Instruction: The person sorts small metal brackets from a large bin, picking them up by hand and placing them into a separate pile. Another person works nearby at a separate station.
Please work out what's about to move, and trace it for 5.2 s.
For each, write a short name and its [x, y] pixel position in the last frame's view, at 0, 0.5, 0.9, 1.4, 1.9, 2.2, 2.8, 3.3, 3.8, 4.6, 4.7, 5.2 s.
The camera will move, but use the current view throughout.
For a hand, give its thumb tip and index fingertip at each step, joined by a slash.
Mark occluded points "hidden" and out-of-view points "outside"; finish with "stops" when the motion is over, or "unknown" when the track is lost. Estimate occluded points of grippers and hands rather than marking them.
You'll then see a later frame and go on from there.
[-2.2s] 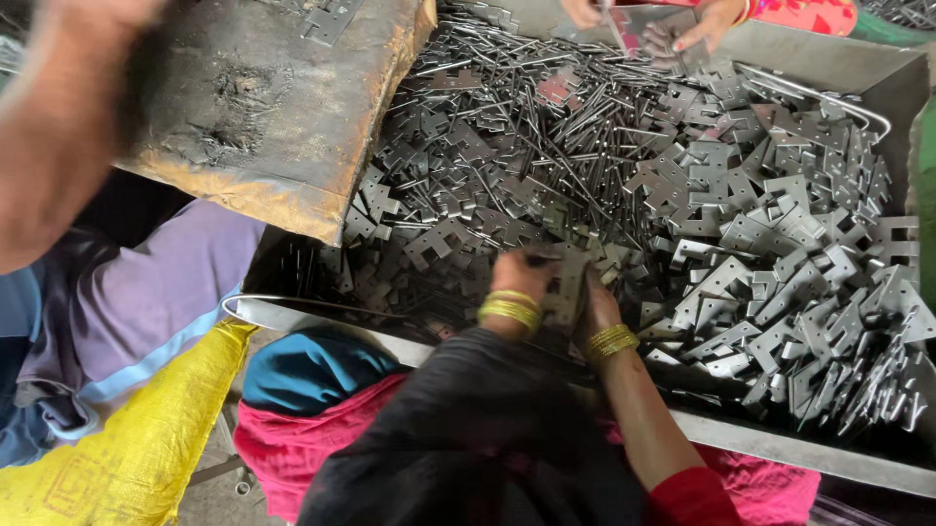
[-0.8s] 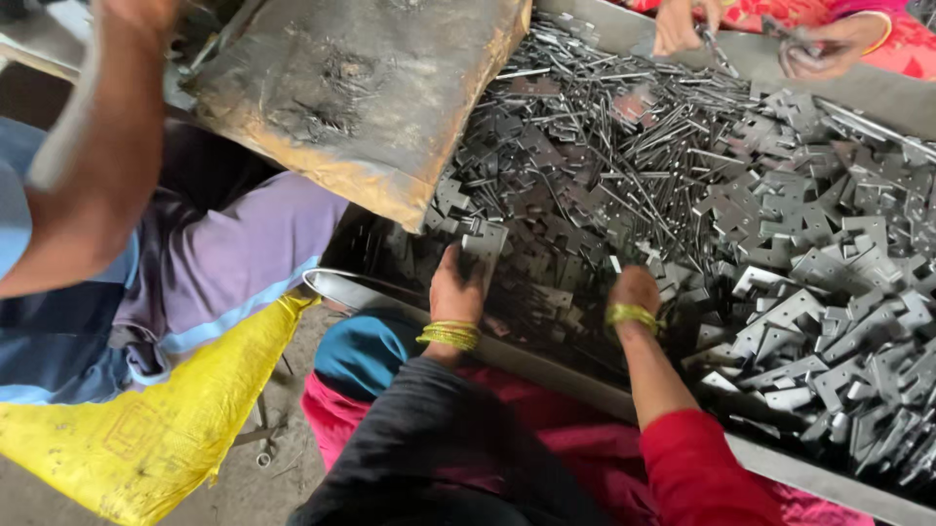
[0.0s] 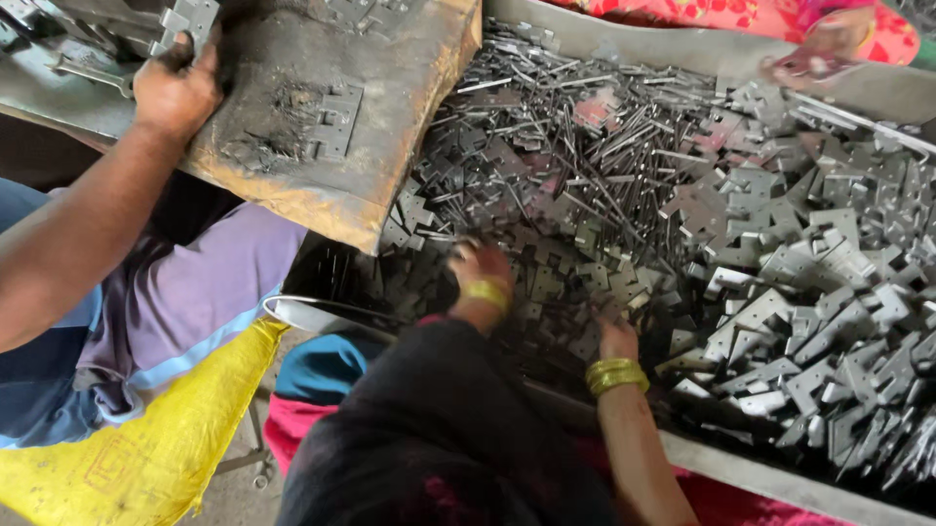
steel hinge: hidden hidden hidden [506, 291] [475, 271] [473, 274] [458, 255] [387, 86] [353, 88] stops
steel hinge: hidden hidden hidden hidden hidden hidden hidden hidden hidden [510, 268] [524, 287] [463, 282]
left hand: [503, 260]/[493, 244] [492, 225]/[484, 218] [472, 264]/[467, 250] [516, 300]/[496, 275] [468, 285]/[468, 275] [472, 286]/[474, 270] [465, 265]/[462, 247] [395, 118]/[378, 88] [441, 202]/[443, 188] [511, 272]/[503, 260] [528, 300]/[522, 285] [467, 282]/[469, 267]
right hand: [597, 306]/[600, 305] [587, 304]/[602, 314] [564, 290]/[564, 291] [525, 271]/[528, 274] [536, 217]/[536, 202] [556, 244]/[553, 223] [552, 258]/[558, 254] [577, 276]/[580, 273] [596, 273]/[596, 271] [556, 266]/[562, 284] [549, 270]/[549, 279] [533, 277]/[544, 278]

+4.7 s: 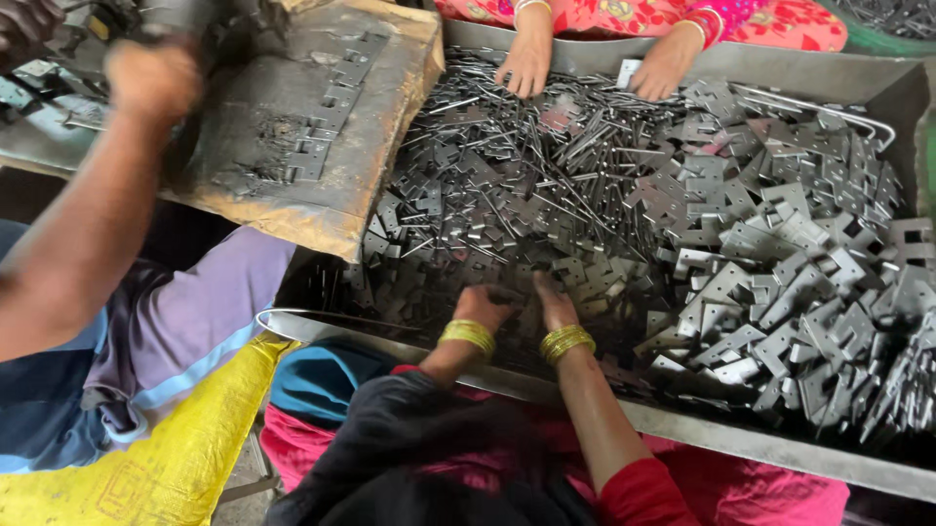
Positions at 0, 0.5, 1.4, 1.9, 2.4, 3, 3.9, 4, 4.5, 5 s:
steel hinge: [507, 289] [447, 289] [449, 277] [294, 118] [260, 149] stops
left hand: [514, 302]/[507, 289] [454, 290]/[456, 276] [457, 282]/[453, 264] [311, 148]/[295, 127] [443, 211]/[449, 215] [498, 241]/[490, 239] [471, 245]/[461, 243] [472, 239]/[459, 240] [492, 269]/[485, 246] [499, 295]/[482, 268]
right hand: [532, 272]/[535, 283] [517, 280]/[528, 280] [639, 267]/[636, 262] [609, 316]/[615, 303] [589, 326]/[590, 319] [603, 288]/[595, 275] [597, 292]/[597, 290] [588, 292]/[591, 297] [564, 294]/[578, 302] [502, 272]/[501, 264]

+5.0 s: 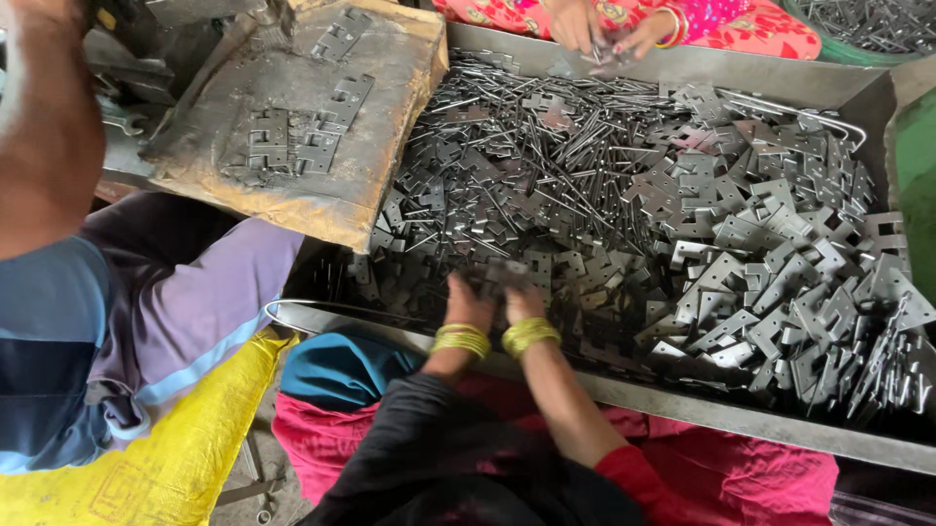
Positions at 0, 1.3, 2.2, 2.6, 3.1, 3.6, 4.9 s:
steel hinge: [502, 275] [446, 252] [358, 82] [357, 109] [357, 109] hidden hidden
left hand: [498, 291]/[481, 265] [455, 265]/[433, 244] [370, 107]/[327, 73] [449, 273]/[440, 260] [392, 232]/[385, 228] [402, 228]/[403, 230] [490, 281]/[485, 270]
right hand: [502, 268]/[500, 261] [532, 273]/[537, 254] [550, 291]/[552, 287] [551, 291]/[558, 289] [551, 282]/[574, 276] [539, 289]/[552, 286] [557, 299]/[561, 297]

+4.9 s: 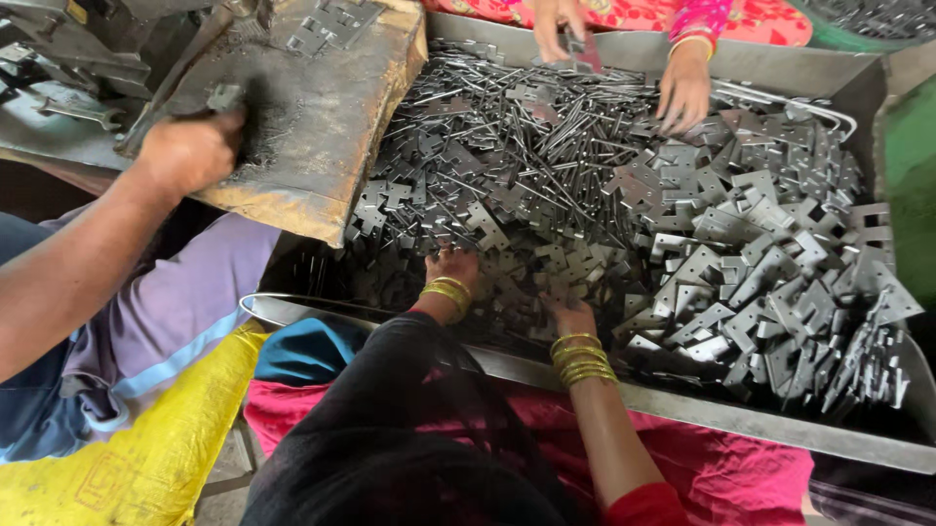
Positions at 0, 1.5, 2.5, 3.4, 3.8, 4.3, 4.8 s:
steel hinge: hidden [453, 265] [400, 269] [291, 150] stops
left hand: [476, 275]/[472, 264] [456, 281]/[448, 257] [420, 287]/[409, 266] [441, 214]/[439, 200] [488, 241]/[500, 222] [516, 235]/[521, 227] [501, 267]/[497, 257]
right hand: [544, 293]/[549, 291] [571, 294]/[555, 288] [501, 232]/[503, 232] [563, 281]/[564, 290] [544, 288]/[551, 295] [559, 280]/[566, 287] [511, 263]/[507, 264]

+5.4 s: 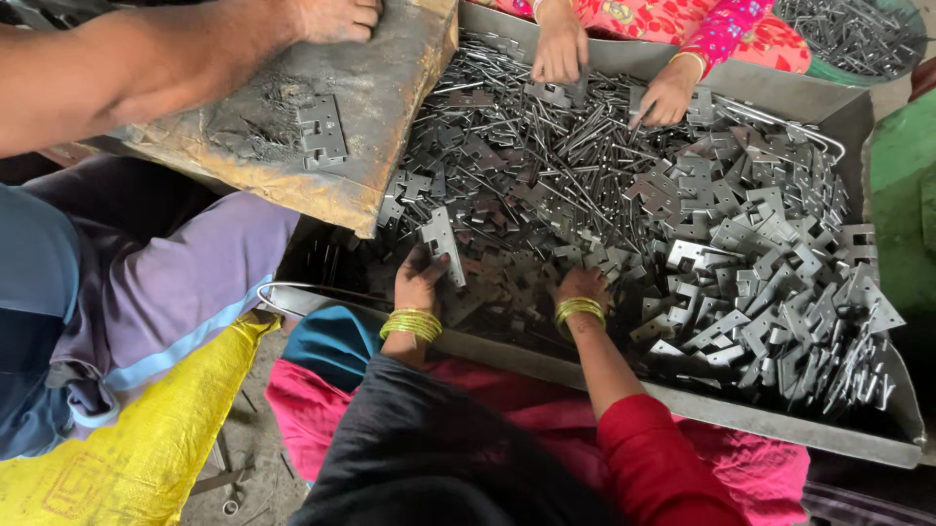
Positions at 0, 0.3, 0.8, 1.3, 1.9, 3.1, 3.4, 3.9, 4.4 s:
steel hinge: [443, 245] [448, 251] [447, 248] [420, 193] [341, 88] hidden hidden hidden hidden
steel hinge: hidden hidden hidden hidden hidden [478, 270] [490, 272] [456, 254] [390, 127]
left hand: [447, 257]/[438, 232] [449, 266]/[440, 236] [449, 263]/[438, 232] [417, 208]/[403, 172] [478, 234]/[472, 235] [486, 287]/[475, 270] [491, 266]/[485, 249] [461, 265]/[448, 244] [398, 162]/[367, 130]
right hand: [543, 278]/[570, 270] [587, 255]/[599, 246] [592, 260]/[597, 257] [563, 293]/[577, 290] [604, 258]/[601, 258] [504, 257]/[489, 271] [582, 349]/[592, 331] [553, 297]/[555, 291] [551, 289]/[559, 270]

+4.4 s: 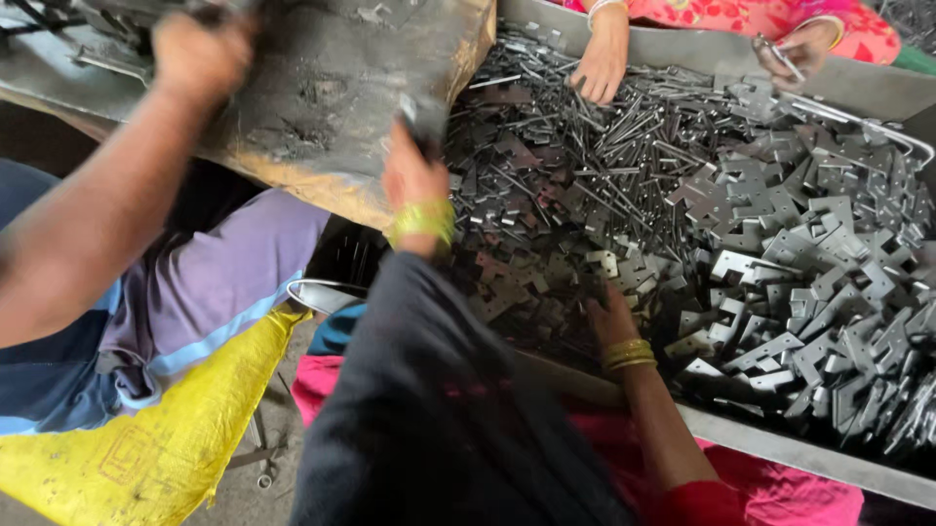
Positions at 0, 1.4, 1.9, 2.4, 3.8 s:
steel hinge: [421, 124] [362, 117] [362, 117] hidden hidden
steel hinge: hidden [492, 258] [438, 253] [455, 214] [352, 119]
left hand: [429, 158]/[400, 126] [488, 257]/[487, 247] [445, 252]/[442, 238] [458, 220]/[456, 207] [545, 261]/[536, 250]
right hand: [584, 292]/[594, 272] [513, 249]/[507, 233] [497, 296]/[486, 283] [696, 291]/[692, 293] [594, 271]/[591, 265]

